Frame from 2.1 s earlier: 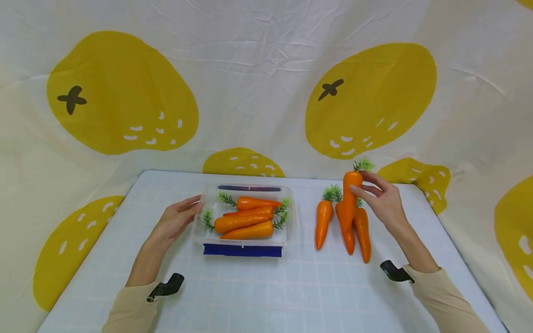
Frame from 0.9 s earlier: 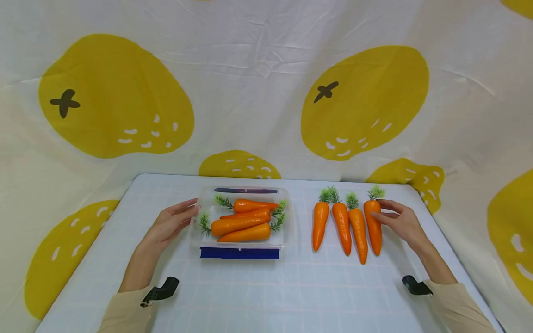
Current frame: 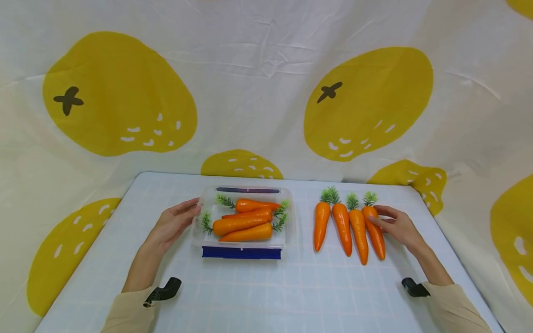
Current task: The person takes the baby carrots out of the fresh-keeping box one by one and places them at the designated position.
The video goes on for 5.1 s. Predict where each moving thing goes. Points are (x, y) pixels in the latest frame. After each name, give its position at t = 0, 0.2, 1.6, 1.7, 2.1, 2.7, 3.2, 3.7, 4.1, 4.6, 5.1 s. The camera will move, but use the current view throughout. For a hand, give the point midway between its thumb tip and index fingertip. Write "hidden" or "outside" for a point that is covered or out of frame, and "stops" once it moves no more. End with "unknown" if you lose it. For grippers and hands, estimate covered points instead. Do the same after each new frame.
orange toy carrot: (238, 224) (238, 224) (238, 224) (238, 224) (238, 224) (238, 224) (237, 225) (242, 222) (255, 209) (276, 193) (309, 185)
right hand: (373, 214) (374, 213) (341, 192) (332, 191) (300, 194) (256, 210) (240, 225) (246, 224) (261, 212) (286, 198) (318, 192)

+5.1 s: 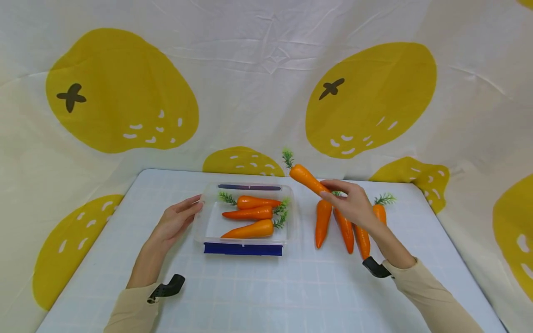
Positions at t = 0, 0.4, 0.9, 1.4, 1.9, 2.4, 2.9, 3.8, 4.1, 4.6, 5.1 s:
orange toy carrot: (311, 182) (341, 185) (377, 194) (399, 206) (405, 217) (404, 223) stops
right hand: (320, 189) (350, 193) (389, 202) (410, 215) (417, 226) (416, 231) (412, 221) (345, 190) (320, 189) (281, 200) (258, 222)

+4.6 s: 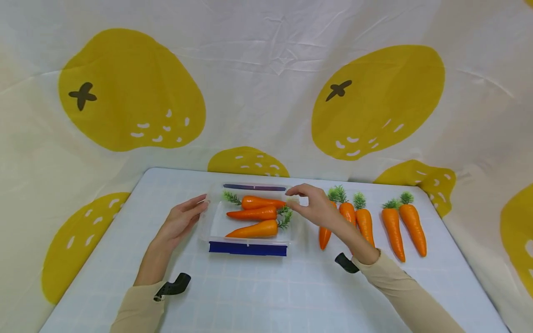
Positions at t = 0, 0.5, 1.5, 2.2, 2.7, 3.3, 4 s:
orange toy carrot: (256, 230) (256, 230) (256, 230) (275, 194) (298, 185) (326, 210) (328, 260)
right hand: (286, 201) (263, 222) (257, 233) (279, 203) (303, 195) (335, 222) (334, 269)

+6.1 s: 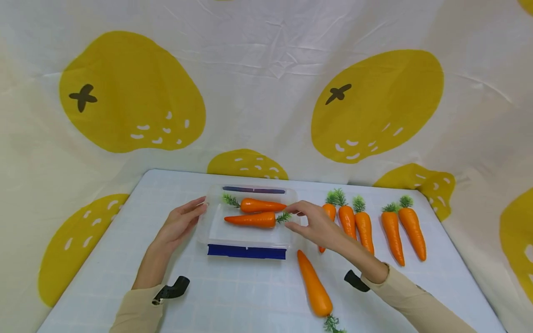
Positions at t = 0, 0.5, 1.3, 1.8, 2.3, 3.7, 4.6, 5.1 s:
dark orange toy carrot: (254, 220) (254, 220) (253, 220) (255, 213) (270, 200) (339, 251) (345, 278) (341, 287)
right hand: (284, 220) (264, 218) (254, 220) (260, 218) (276, 211) (344, 262) (349, 291) (344, 273)

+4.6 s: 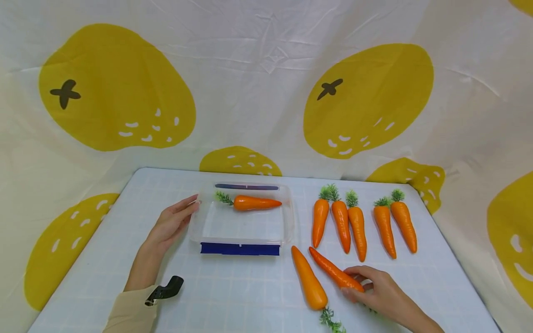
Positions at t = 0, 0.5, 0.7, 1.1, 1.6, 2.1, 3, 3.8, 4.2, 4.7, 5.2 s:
orange toy carrot: (253, 203) (253, 203) (253, 203) (253, 203) (253, 203) (253, 203) (250, 206) (254, 197) (268, 189) (298, 195) (328, 220)
right hand: (343, 286) (337, 268) (329, 252) (310, 228) (281, 210) (261, 204) (252, 208) (256, 202) (270, 195) (300, 201) (332, 226)

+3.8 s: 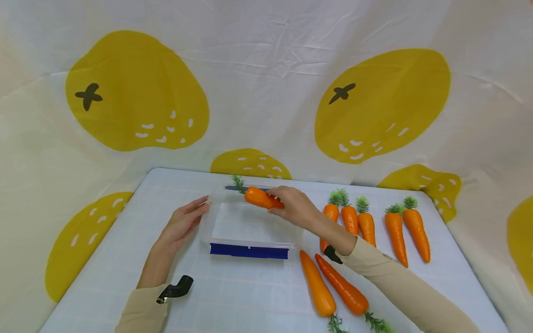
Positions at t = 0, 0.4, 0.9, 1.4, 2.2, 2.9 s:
orange toy carrot: (264, 199) (277, 191) (307, 198) (337, 224) (361, 277) (361, 281)
right hand: (266, 204) (279, 198) (310, 204) (341, 231) (364, 284) (364, 287)

